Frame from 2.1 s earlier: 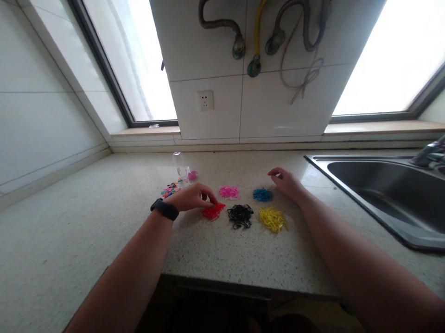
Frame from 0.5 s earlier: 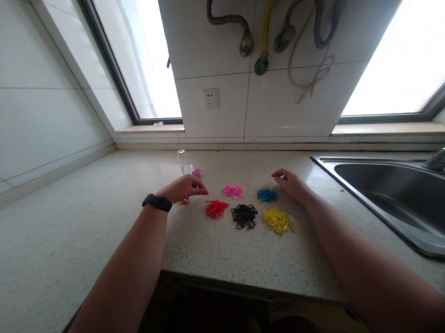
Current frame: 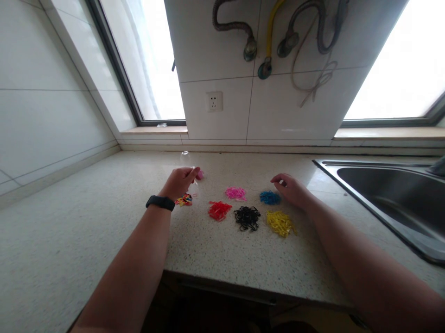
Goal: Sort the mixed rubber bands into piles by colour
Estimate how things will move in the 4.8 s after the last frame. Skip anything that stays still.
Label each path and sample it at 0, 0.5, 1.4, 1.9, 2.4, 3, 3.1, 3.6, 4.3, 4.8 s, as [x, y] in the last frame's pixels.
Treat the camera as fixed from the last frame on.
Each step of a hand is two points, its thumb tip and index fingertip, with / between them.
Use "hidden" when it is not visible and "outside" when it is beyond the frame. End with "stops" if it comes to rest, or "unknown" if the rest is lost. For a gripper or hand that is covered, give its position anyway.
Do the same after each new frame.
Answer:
pink rubber band: [195, 194] [195, 194] [194, 194] [206, 190] [243, 185] [266, 174] [268, 173] [269, 173] [268, 174] [236, 247]
left hand: [199, 169]/[200, 180] [184, 160]/[191, 172] [180, 158]/[190, 169] [181, 158]/[191, 170] [188, 162]/[196, 174] [189, 163]/[198, 176] stops
right hand: [275, 184]/[271, 183] [239, 188]/[237, 188] [197, 193]/[196, 194] [208, 189]/[208, 190] [244, 184]/[241, 187] [267, 176]/[264, 179] [270, 174]/[266, 177] [270, 172]/[266, 179] [266, 177]/[266, 182] [255, 184]/[255, 186]

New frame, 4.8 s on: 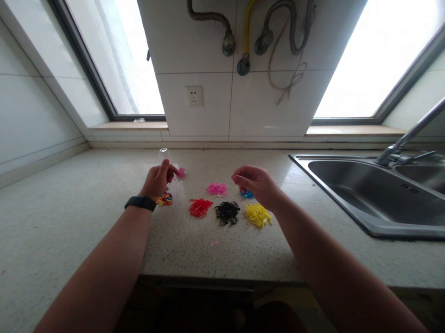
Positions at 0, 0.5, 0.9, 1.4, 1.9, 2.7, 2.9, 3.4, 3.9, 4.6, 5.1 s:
pink rubber band: [214, 244] [214, 244] [213, 240] [227, 187] [234, 175] [219, 192] hidden hidden hidden hidden hidden
yellow rubber band: hidden hidden hidden hidden hidden hidden hidden hidden hidden [196, 182] [240, 175]
left hand: [167, 160]/[179, 175] [168, 160]/[179, 176] [169, 161]/[180, 176] [170, 161]/[179, 176] [171, 162]/[180, 176] [171, 162]/[179, 176] [174, 164]/[179, 177] [177, 184]/[176, 185] [174, 195]/[176, 196] [196, 185]/[195, 185] [240, 176]/[237, 179]
right hand: [232, 179]/[232, 181] [217, 227]/[215, 228] [213, 240]/[213, 241] [227, 188]/[228, 190] [236, 178]/[239, 179] [223, 194]/[223, 193] [231, 189]/[228, 189] [257, 172]/[255, 172] [257, 171]/[255, 172] [256, 172]/[253, 173] [254, 174]/[250, 174]

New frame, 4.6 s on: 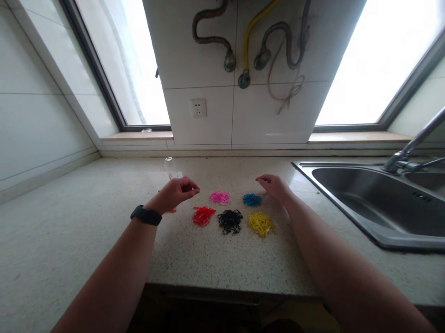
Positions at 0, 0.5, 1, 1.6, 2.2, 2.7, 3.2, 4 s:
yellow rubber band: [200, 191] [242, 184] [236, 183] [240, 185] [261, 221] [261, 221] [260, 223] hidden
left hand: [199, 193]/[199, 193] [241, 186]/[238, 188] [237, 185]/[235, 190] [237, 186]/[238, 190] [259, 221]/[256, 220] [259, 223]/[260, 222] [256, 224]/[260, 224] [171, 178]/[174, 179]

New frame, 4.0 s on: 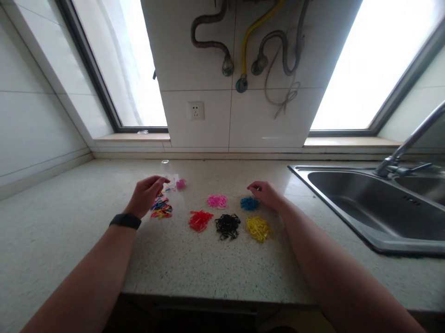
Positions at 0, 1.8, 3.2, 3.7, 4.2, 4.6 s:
pale pink rubber band: hidden [175, 190] [236, 182] [237, 182] [235, 180] [234, 179]
left hand: [167, 181]/[171, 182] [147, 170]/[159, 173] [152, 172]/[169, 179] [155, 172]/[170, 180] stops
right hand: [251, 188]/[247, 189] [182, 196]/[174, 193] [238, 184]/[242, 184] stops

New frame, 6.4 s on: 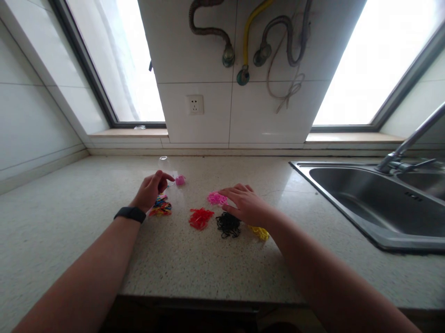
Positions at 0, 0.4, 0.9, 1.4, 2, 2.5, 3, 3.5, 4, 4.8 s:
yellow rubber band: hidden hidden hidden hidden hidden hidden [167, 190] [169, 188] [183, 183] [233, 207]
left hand: [161, 171]/[173, 182] [162, 171]/[174, 181] [162, 171]/[174, 181] [162, 172]/[170, 182] [150, 172]/[156, 182] [160, 184]/[162, 183] [164, 185]/[165, 186] [169, 185]/[168, 187] [180, 183]/[180, 183] [227, 210]/[227, 206]
right hand: [222, 206]/[217, 194] [217, 207]/[213, 195] [234, 188]/[231, 178] [259, 174]/[255, 174] [256, 175]/[253, 177] [256, 175]/[252, 178] stops

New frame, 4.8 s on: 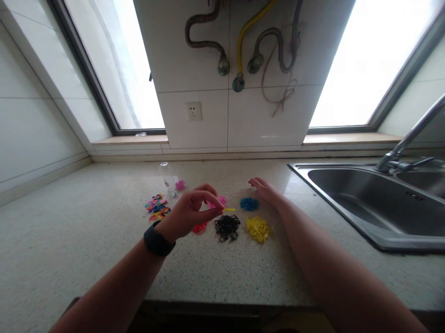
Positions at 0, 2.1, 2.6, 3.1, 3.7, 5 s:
left hand: [222, 213]/[222, 209] [259, 220]/[262, 222] [239, 245]/[233, 247] [231, 298]/[219, 291] [229, 306]/[222, 294] [229, 311]/[224, 294]

